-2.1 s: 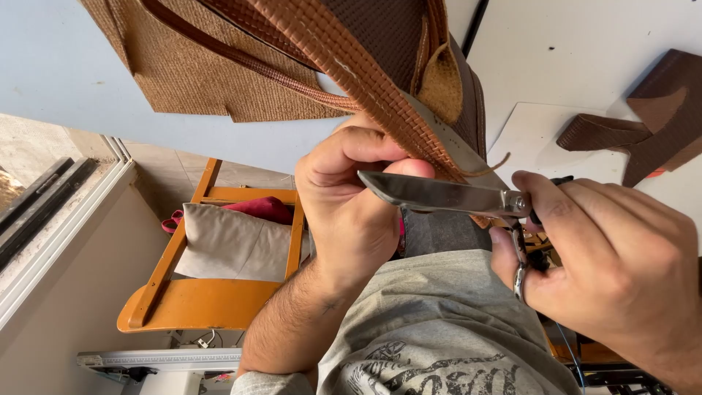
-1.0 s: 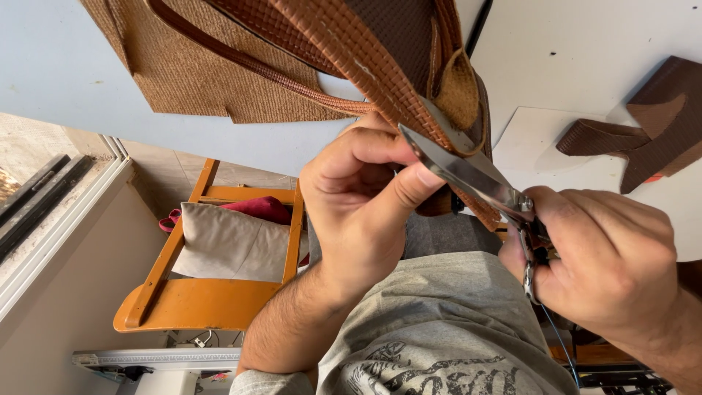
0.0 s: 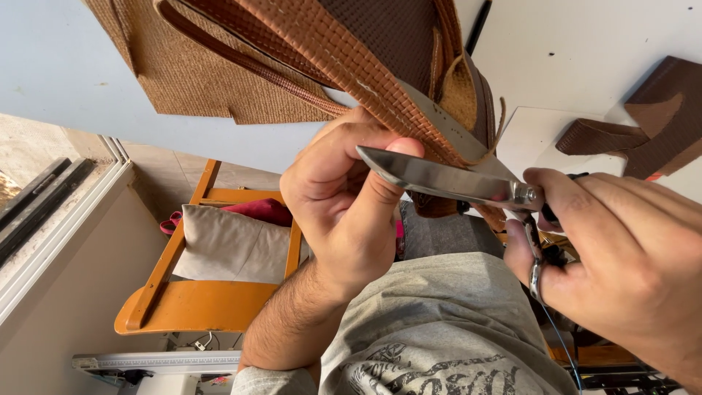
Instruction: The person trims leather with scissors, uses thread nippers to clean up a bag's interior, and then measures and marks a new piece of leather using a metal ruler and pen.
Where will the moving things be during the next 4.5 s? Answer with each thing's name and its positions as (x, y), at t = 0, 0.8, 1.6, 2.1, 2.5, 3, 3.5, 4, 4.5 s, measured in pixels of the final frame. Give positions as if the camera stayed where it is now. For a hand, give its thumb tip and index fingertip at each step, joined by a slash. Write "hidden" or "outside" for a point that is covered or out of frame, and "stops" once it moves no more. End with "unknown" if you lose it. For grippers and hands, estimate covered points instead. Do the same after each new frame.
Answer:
large metal scissors with black handles: (524, 195) (525, 192) (519, 167) (522, 171) (516, 162) (524, 159) (498, 149) (503, 156) (498, 156)
brown leather handbag with tan handles: (395, 71) (392, 64) (379, 58) (380, 52) (356, 30) (351, 38) (332, 21) (335, 24) outside
left hand: (405, 152)/(409, 160) (421, 142)/(419, 150) (421, 149)/(412, 167) (423, 140)/(418, 156) (374, 107)/(377, 122) (358, 119)/(383, 135) (360, 112)/(370, 154) (381, 113)/(371, 141) (333, 89)/(349, 118)
right hand: (521, 201)/(532, 177) (536, 199)/(540, 198) (537, 179)/(532, 166) (533, 178)/(535, 171) (514, 167)/(531, 152) (524, 180)/(530, 132) (483, 155)/(502, 137) (517, 152)/(519, 160) (514, 157)/(515, 148)

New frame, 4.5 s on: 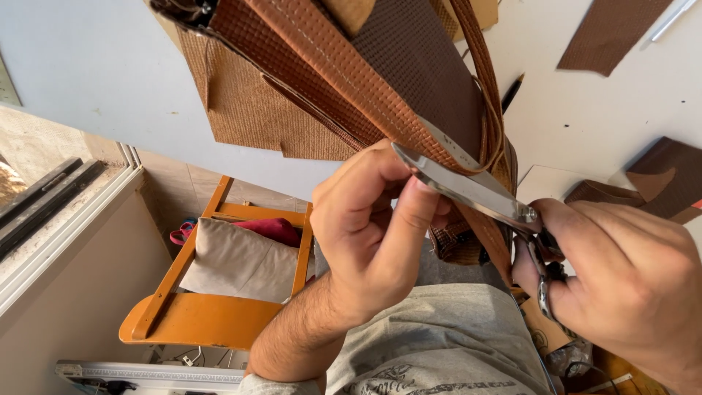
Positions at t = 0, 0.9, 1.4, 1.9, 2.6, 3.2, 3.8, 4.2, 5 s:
large metal scissors with black handles: (525, 217) (513, 217) (500, 214) (494, 208) (497, 209) (489, 194) (496, 194) (485, 193) (487, 198)
brown leather handbag with tan handles: (400, 104) (396, 108) (389, 98) (396, 96) (393, 90) (379, 86) (376, 92) (392, 78) (402, 75)
left hand: (424, 172)/(427, 190) (441, 177)/(444, 193) (403, 160)/(404, 183) (413, 171)/(407, 198) (393, 146)/(388, 161) (387, 147)/(386, 165) (395, 143)/(404, 153) (399, 158)/(395, 188) (412, 156)/(402, 172)
right hand: (539, 220)/(541, 214) (513, 228)/(520, 226) (510, 230)/(514, 216) (502, 230)/(505, 209) (504, 223)/(508, 219) (495, 225)/(492, 199) (490, 239)/(490, 193) (505, 228)/(494, 179) (501, 223)/(503, 223)

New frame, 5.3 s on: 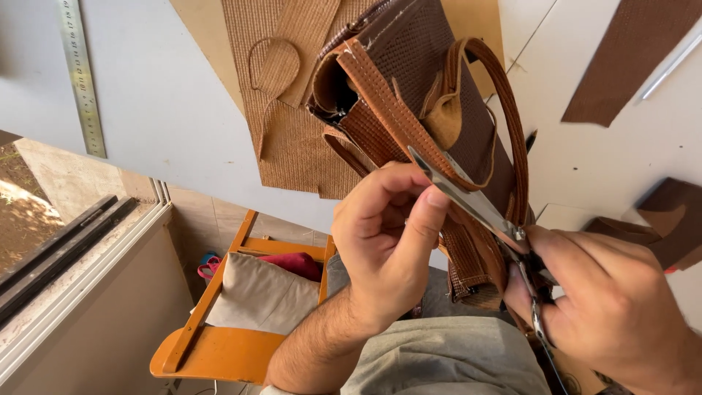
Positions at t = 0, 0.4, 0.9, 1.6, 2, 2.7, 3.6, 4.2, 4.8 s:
large metal scissors with black handles: (513, 234) (504, 227) (506, 227) (504, 210) (509, 212) (508, 203) (504, 193) (691, 201) (644, 237)
brown leather handbag with tan handles: (433, 143) (448, 143) (447, 137) (441, 140) (436, 141) (432, 148) (430, 148) (431, 153) (480, 182)
left hand: (436, 188)/(431, 193) (442, 193)/(429, 207) (442, 188)/(436, 199) (437, 183)/(430, 197) (438, 183)/(432, 200) (432, 173)/(428, 183) (433, 176)/(430, 176) (396, 179)/(395, 184) (374, 151)/(378, 166)
right hand: (522, 257)/(522, 246) (516, 256)/(508, 231) (524, 253)/(517, 231) (514, 241)/(507, 217) (523, 237)/(524, 224) (516, 231)/(517, 211) (512, 216)/(516, 203) (630, 215)/(652, 173) (616, 267)/(633, 264)

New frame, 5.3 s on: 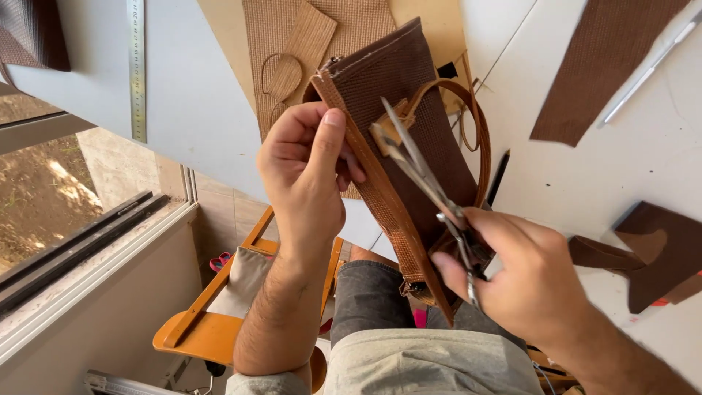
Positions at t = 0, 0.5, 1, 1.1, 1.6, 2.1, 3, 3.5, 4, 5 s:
large metal scissors with black handles: (452, 215) (434, 186) (434, 189) (431, 187) (446, 196) (448, 193) (456, 183) (465, 182) (476, 194) (600, 194)
brown leather handbag with tan handles: (406, 170) (401, 145) (393, 140) (393, 141) (396, 142) (393, 141) (396, 138) (400, 135) (414, 140) (377, 137)
left hand: (333, 111)/(341, 126) (350, 130)/(355, 139) (361, 137)/(361, 155) (364, 137)/(366, 156) (370, 142)/(371, 162) (374, 142)/(375, 158) (382, 143)/(381, 157) (389, 145)/(388, 156) (401, 155)/(399, 156) (309, 97)/(303, 113)
right hand: (444, 254)/(454, 220) (382, 258)/(451, 204) (372, 262)/(444, 182) (369, 258)/(442, 179) (385, 254)/(456, 191) (401, 237)/(452, 208) (423, 225)/(479, 219) (449, 209)/(470, 194) (478, 213)/(476, 201) (549, 229)/(572, 204)

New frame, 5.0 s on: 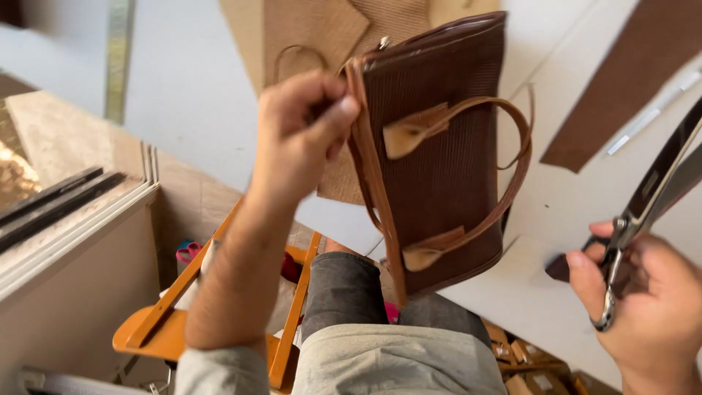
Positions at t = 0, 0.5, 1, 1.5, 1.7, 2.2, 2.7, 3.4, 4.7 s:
large metal scissors with black handles: (625, 227) (607, 238) (598, 245) (597, 246) (602, 240) (675, 172) (695, 167) stops
brown leather handbag with tan handles: (428, 154) (422, 170) (424, 172) (414, 190) (401, 204) (382, 237) (382, 226) (376, 243) (383, 210)
left hand: (356, 100)/(347, 117) (360, 126)/(351, 120) (380, 222)/(372, 208) (362, 246)/(374, 235) (346, 226)/(343, 257) (308, 317)/(274, 265) (279, 320)/(234, 290) (258, 232)/(271, 230) (268, 206)/(279, 186)
right hand: (572, 256)/(596, 233) (563, 277)/(589, 260) (560, 291)/(581, 273) (566, 304)/(586, 288) (563, 295)/(591, 275) (633, 231)/(678, 210) (651, 217)/(690, 207) (426, 181)/(437, 188) (530, 149)/(539, 131)

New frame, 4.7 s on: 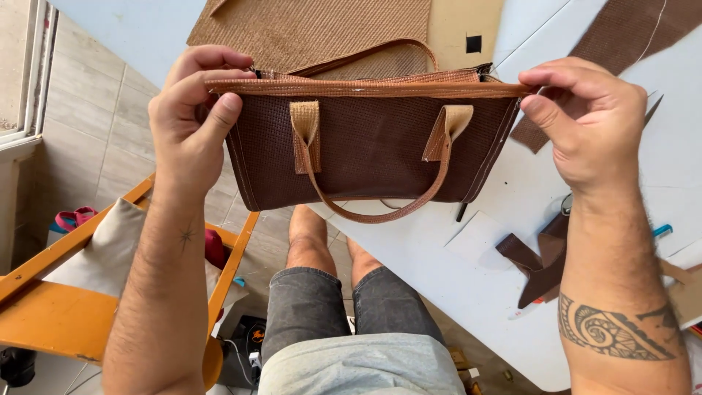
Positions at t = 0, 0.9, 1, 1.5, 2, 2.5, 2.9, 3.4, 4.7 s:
left hand: (236, 90)/(252, 77) (200, 100)/(225, 51) (103, 107)/(125, 40) (249, 293)/(245, 297) (225, 224)/(220, 203) (253, 245)/(258, 236) (235, 316)/(231, 296) outside outside
right hand: (518, 93)/(529, 77) (539, 165)/(542, 160) (514, 208)/(506, 214) (447, 322)/(445, 317) (440, 338)/(436, 335) (407, 360)/(406, 352) (489, 305)/(486, 298) (486, 249)/(484, 239) outside

